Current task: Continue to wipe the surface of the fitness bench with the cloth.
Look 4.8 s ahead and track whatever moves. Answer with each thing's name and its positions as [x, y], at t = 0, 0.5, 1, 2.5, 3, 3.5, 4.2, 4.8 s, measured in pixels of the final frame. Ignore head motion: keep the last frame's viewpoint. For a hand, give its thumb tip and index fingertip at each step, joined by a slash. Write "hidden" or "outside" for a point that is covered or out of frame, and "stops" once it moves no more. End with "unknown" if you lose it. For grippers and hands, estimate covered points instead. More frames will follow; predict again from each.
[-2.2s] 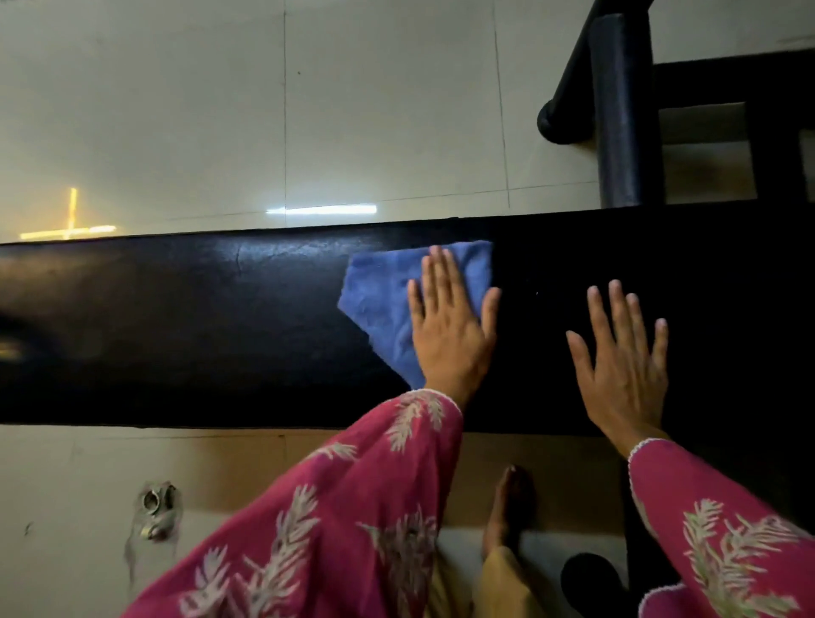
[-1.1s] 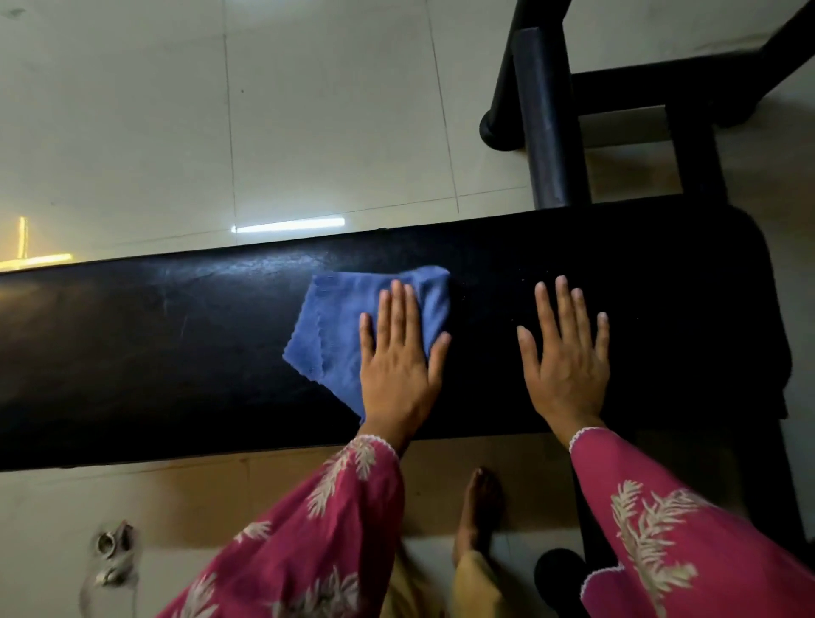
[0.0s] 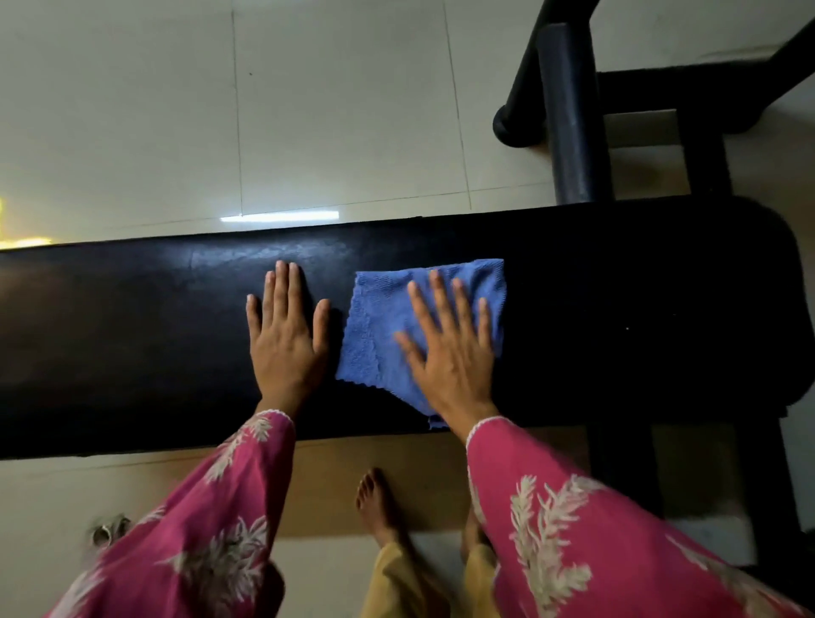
blue cloth: [420, 331] [477, 313] [541, 279] [593, 305] [623, 301] [686, 272] [694, 248] [744, 256]
left hand: [323, 302]/[290, 268] [379, 274]/[349, 238] [423, 265]/[385, 230] [465, 266]/[421, 229] [497, 283]/[461, 241] [550, 265]/[525, 217] stops
right hand: [399, 325]/[415, 283] [457, 312]/[469, 268] [511, 267]/[536, 230] [569, 309]/[600, 271] [598, 302]/[624, 262] [647, 274]/[686, 241] [665, 236]/[704, 200] [734, 256]/[785, 230]

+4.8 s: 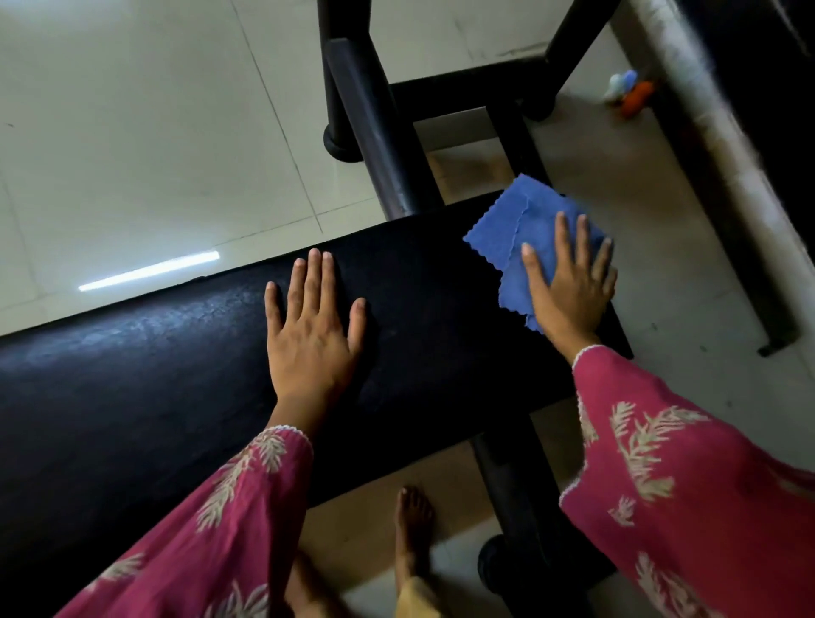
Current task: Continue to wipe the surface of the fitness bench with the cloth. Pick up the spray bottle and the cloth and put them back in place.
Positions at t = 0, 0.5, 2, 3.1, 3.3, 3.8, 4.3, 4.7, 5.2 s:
blue cloth: [535, 245] [532, 307] [403, 386] outside outside hidden hidden hidden outside
left hand: [358, 298]/[321, 253] [357, 298]/[320, 253] [156, 434]/[137, 387] outside unknown
right hand: [524, 249]/[560, 214] [505, 321]/[533, 278] [378, 371]/[373, 387] outside outside unknown

